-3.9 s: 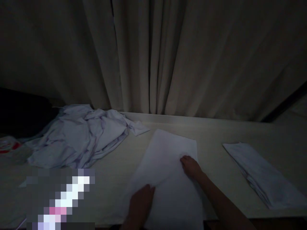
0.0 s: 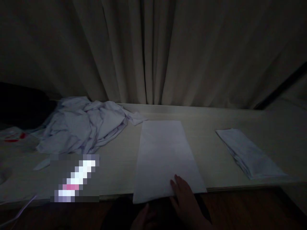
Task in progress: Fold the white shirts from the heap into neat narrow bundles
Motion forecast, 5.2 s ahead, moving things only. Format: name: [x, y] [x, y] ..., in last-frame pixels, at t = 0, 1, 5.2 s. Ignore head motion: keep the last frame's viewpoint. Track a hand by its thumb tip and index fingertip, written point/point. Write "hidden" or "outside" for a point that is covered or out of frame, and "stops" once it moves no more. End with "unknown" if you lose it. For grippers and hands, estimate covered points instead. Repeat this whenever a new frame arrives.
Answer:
white shirt: [165, 157] [163, 157] [146, 171]
right hand: [175, 198]/[171, 183] [199, 191]/[199, 197] [178, 146]/[181, 146]

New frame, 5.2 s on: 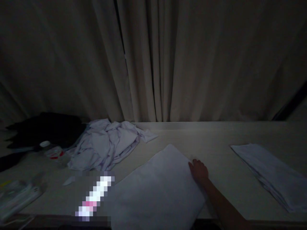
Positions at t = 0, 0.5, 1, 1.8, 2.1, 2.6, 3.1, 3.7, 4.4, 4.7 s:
white shirt: [159, 190] [169, 189] [176, 185] [176, 182] [175, 182] [174, 181] [171, 182] [172, 183] [171, 188] [170, 185]
right hand: [191, 163]/[194, 163] [200, 162]/[201, 163] [215, 174]/[217, 171] [163, 163]/[165, 155] [157, 162]/[161, 153] [158, 158]/[161, 149] [182, 161]/[185, 153] [201, 187]/[203, 175] [217, 226]/[203, 212] [222, 213]/[210, 201]

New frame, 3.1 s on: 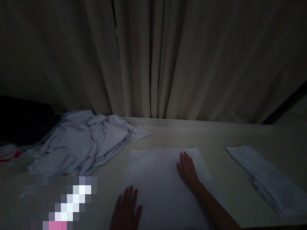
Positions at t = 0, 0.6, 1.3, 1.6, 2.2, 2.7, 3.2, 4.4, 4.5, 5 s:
white shirt: [166, 188] [166, 189] [166, 195] [165, 196] [180, 209] [164, 188] [169, 184] [169, 185] [169, 183] [167, 177]
left hand: [139, 206]/[137, 190] [135, 210]/[133, 192] outside/[120, 228] outside/[116, 215] [122, 159]/[117, 150] [138, 153]/[136, 151] [147, 174]/[143, 162] [174, 180]/[168, 171] [174, 165]/[169, 159] [172, 149]/[168, 146]
right hand: [178, 163]/[181, 154] [198, 193]/[200, 179] outside/[200, 221] [224, 227]/[211, 213] [225, 162]/[223, 163] [187, 156]/[185, 153] [198, 170]/[201, 162] [209, 181]/[210, 180] [208, 175]/[209, 174] [201, 160]/[202, 162]

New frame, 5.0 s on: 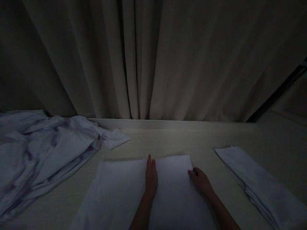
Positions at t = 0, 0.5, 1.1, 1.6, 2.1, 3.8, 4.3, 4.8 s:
white shirt: [146, 201] [147, 205] [123, 220] [133, 221] outside outside outside outside
left hand: [154, 161]/[150, 156] [151, 160]/[150, 156] [138, 189]/[142, 186] [150, 182]/[153, 178] [127, 184]/[128, 183] unknown
right hand: [190, 171]/[191, 172] [188, 167]/[188, 168] [137, 175]/[140, 169] [185, 229]/[182, 217] [142, 189]/[140, 181] [93, 171]/[97, 172] [143, 184]/[146, 191] [196, 226]/[194, 225]

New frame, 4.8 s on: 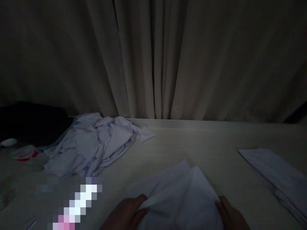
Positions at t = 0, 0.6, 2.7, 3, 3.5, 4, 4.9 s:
white shirt: [173, 204] [171, 201] [174, 203] [173, 201] [172, 197] [172, 199] [171, 199]
left hand: [145, 206]/[148, 197] [146, 183]/[146, 184] [131, 204]/[130, 203] [150, 169]/[150, 162] [149, 167]/[149, 168] [148, 163]/[147, 166] [161, 182]/[159, 168]
right hand: [216, 203]/[214, 204] [208, 204]/[206, 206] [199, 169]/[202, 163] [197, 167]/[200, 163] [200, 172]/[197, 165] [199, 171]/[195, 170] [186, 176]/[188, 166]

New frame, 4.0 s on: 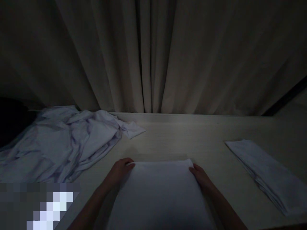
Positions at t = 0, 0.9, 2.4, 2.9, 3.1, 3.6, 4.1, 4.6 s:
left hand: [135, 163]/[134, 165] [150, 181]/[148, 167] [142, 212]/[142, 191] [141, 209]/[142, 191] [139, 223]/[137, 199] outside/[133, 219] outside/[143, 222] outside
right hand: [190, 167]/[186, 165] [176, 173]/[179, 162] [180, 201]/[181, 183] [177, 201]/[180, 181] [182, 214]/[183, 188] outside/[183, 210] outside/[186, 217] outside

